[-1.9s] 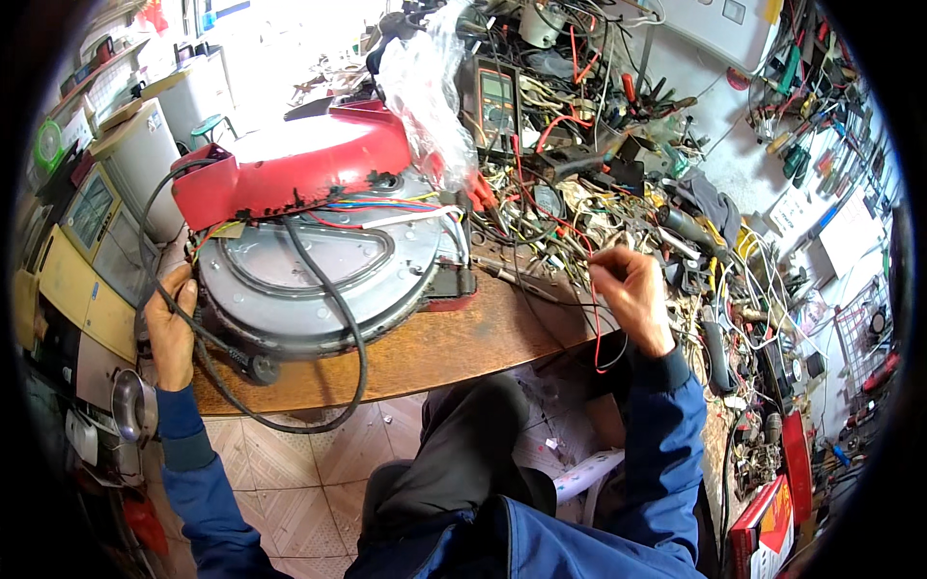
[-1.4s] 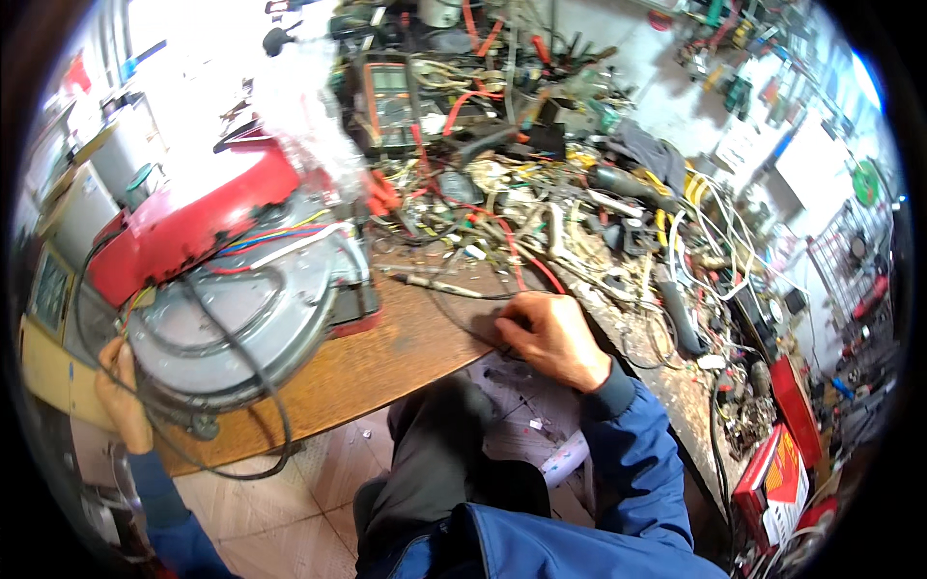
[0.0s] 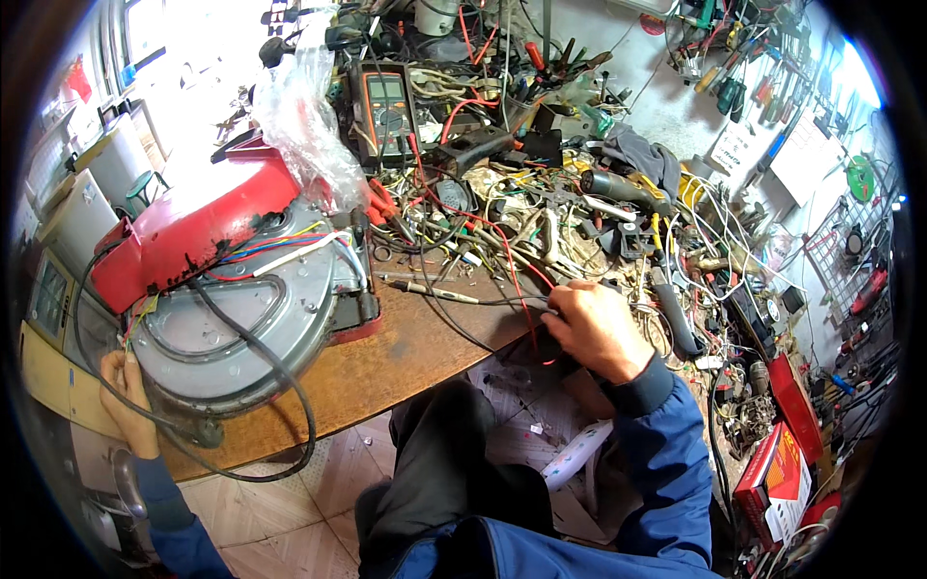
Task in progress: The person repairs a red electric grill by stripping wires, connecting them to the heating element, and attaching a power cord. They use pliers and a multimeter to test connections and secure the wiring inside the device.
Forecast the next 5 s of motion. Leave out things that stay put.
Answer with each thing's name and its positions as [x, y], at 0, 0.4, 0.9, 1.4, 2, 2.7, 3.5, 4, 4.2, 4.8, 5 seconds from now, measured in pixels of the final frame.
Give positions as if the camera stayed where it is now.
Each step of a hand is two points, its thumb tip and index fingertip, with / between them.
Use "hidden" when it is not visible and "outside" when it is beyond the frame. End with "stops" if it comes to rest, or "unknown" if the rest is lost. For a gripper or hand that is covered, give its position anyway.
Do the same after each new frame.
metal scissors: [406, 246] [406, 246] [406, 246] [390, 234] [400, 217] [449, 214] [223, 375] [165, 360] [165, 358] [151, 355] [144, 358]
left hand: [124, 358]/[126, 358] [121, 362]/[122, 357] [122, 367]/[129, 371] [132, 371]/[133, 371] [133, 363]/[135, 363] [140, 377]/[134, 365] [139, 362]/[142, 356] stops
right hand: [549, 319]/[564, 314] [529, 323]/[534, 316] [506, 298]/[516, 301] [400, 259]/[404, 256] [403, 246]/[403, 232] [458, 207]/[461, 209] [244, 400]/[238, 371] [206, 367]/[208, 346] [207, 363]/[210, 347] [190, 356]/[188, 337] [183, 359]/[177, 342]

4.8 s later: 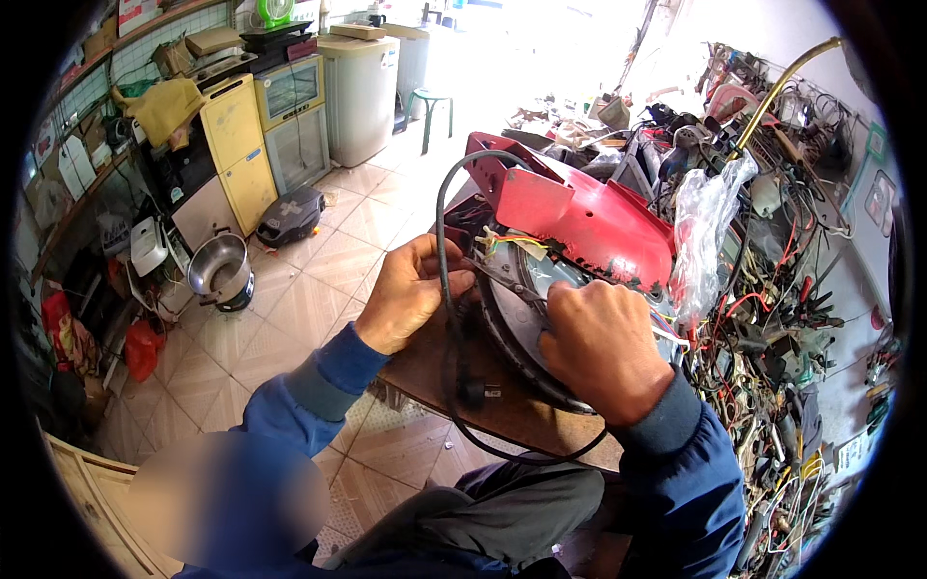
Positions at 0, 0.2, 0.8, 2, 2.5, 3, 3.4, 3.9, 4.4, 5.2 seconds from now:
metal scissors: [519, 289] [516, 288] [560, 295] hidden hidden hidden hidden hidden hidden hidden
yellow wire: [507, 240] [510, 239] [506, 242] [495, 238] [451, 231] [444, 233] [504, 245] [547, 262] [561, 261] [579, 267]
left hand: [472, 275]/[463, 257] [472, 276]/[461, 253] [461, 273]/[456, 257] [443, 237]/[441, 222] [312, 205]/[315, 194] [318, 215]/[317, 208] [419, 234]/[428, 220] [544, 269]/[544, 255] [546, 255]/[547, 251] [572, 272]/[576, 260]
right hand: [556, 328]/[569, 315] [551, 325]/[560, 310] [611, 335]/[604, 312] [660, 340]/[668, 316] [650, 337]/[647, 328] [646, 338]/[647, 332] [632, 331]/[636, 322] [621, 300]/[624, 288] [602, 298]/[603, 292] [606, 297]/[607, 289]

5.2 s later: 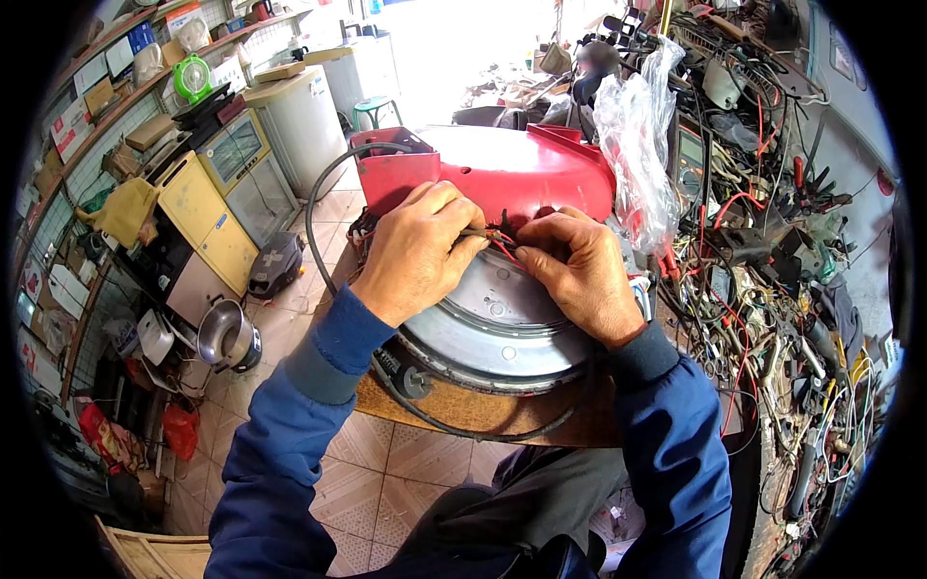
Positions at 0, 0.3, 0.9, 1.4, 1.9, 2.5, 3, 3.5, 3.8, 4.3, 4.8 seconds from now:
yellow wire: [481, 233] [487, 232] [476, 232] [506, 232] [520, 241] [526, 241] [529, 239] [530, 241] stops
left hand: [477, 241]/[473, 227] [475, 239]/[470, 224] [477, 235]/[473, 222] [494, 251]/[500, 228] [491, 245]/[481, 238] unknown
right hand: [525, 255]/[524, 246] [511, 242]/[515, 233] [516, 231]/[520, 222] [542, 222]/[540, 237] [514, 257]/[515, 226] [532, 238]/[514, 224] [534, 241]/[518, 226] [539, 236]/[521, 233] [537, 237]/[521, 233] [536, 237]/[519, 230] [643, 390]/[657, 391]

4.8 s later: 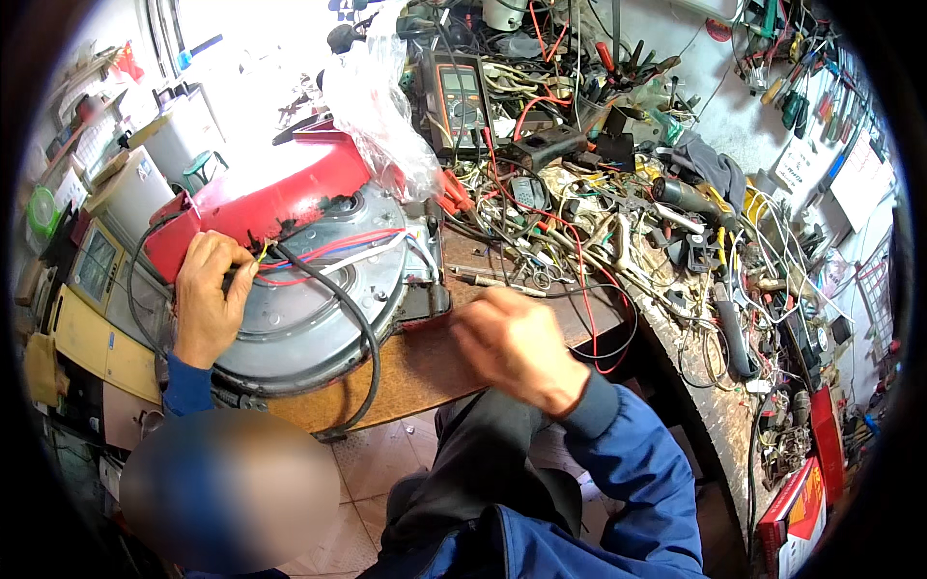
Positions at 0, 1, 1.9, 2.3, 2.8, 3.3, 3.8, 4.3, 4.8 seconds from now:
metal scissors: [497, 263] [513, 223] [297, 273] [298, 270] [316, 292] [406, 268] [485, 248] [508, 285] [508, 285]
yellow wire: [262, 255] [225, 270] [198, 277] [175, 285] [150, 306] [130, 326] [130, 326] [141, 332] [94, 366]
left hand: [249, 265]/[241, 264] [260, 266]/[250, 264] [260, 268]/[250, 270] [254, 266]/[245, 250] [274, 276]/[270, 269] [494, 171]/[519, 116] [140, 322]/[139, 308] [174, 332]/[178, 328] [117, 376]/[120, 374]
right hand: [463, 332]/[477, 327] [541, 253]/[531, 229] [347, 301]/[363, 282] [351, 293]/[366, 276] [363, 302]/[371, 289] [411, 318]/[410, 289] [507, 248]/[508, 243] [255, 275]/[259, 264] [252, 275]/[252, 267]

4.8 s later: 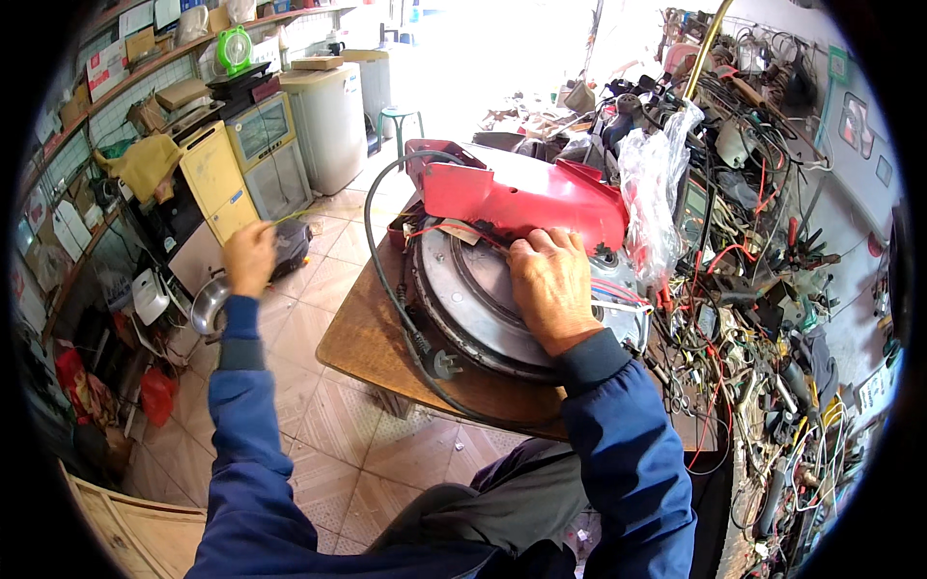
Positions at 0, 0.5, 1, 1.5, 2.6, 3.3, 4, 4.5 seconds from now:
yellow wire: [293, 216] [394, 380] hidden hidden hidden hidden hidden hidden
black power cord with plug: [490, 420] [490, 420] [490, 420] [490, 420] [490, 420] [490, 420] [478, 420] [466, 415]
left hand: [267, 233]/[269, 233] [342, 368]/[354, 354] [408, 318]/[413, 302] [361, 275]/[369, 300] [358, 278]/[368, 301] [403, 317]/[394, 317] [357, 293]/[364, 286] [347, 299]/[346, 286]
right hand: [516, 261]/[517, 254] [442, 414]/[417, 353] [838, 370]/[855, 355] [646, 391]/[647, 405] [651, 380]/[643, 397] [660, 377]/[651, 391] [642, 391]/[637, 402] [641, 396]/[636, 405]

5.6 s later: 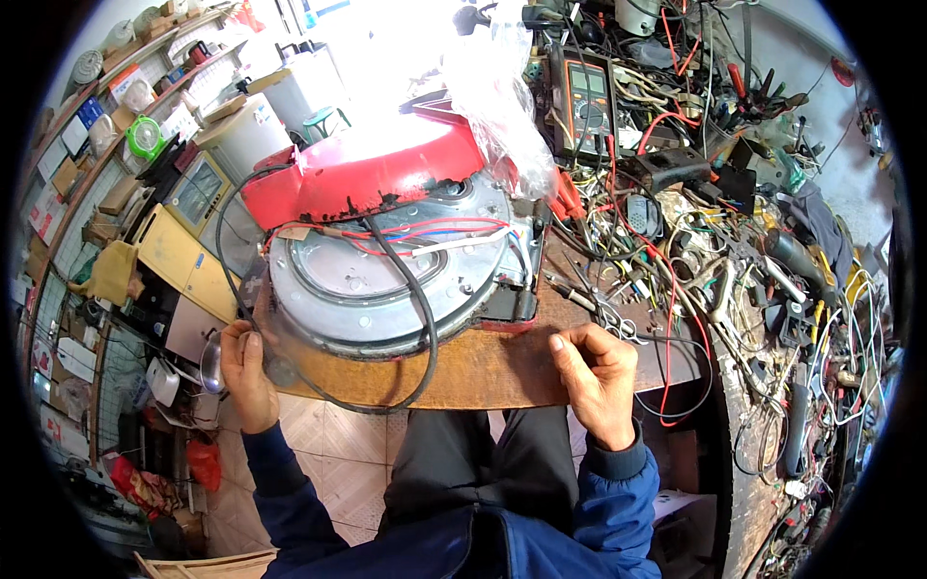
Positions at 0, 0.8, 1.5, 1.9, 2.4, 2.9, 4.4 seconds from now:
black power cord with plug: [365, 408] [370, 409] [365, 408] [376, 410] [382, 411] [377, 409] [407, 411]
left hand: [252, 336]/[249, 324] [258, 340]/[254, 327] [256, 341]/[252, 328] [262, 342]/[257, 329] [265, 342]/[260, 330] [272, 345]/[265, 331] [252, 176]/[259, 188]
right hand: [553, 343]/[556, 353] [559, 337]/[563, 349] [555, 339]/[559, 348] [560, 338]/[564, 350] [566, 335]/[569, 348] [551, 207]/[575, 190] [497, 98]/[511, 126]

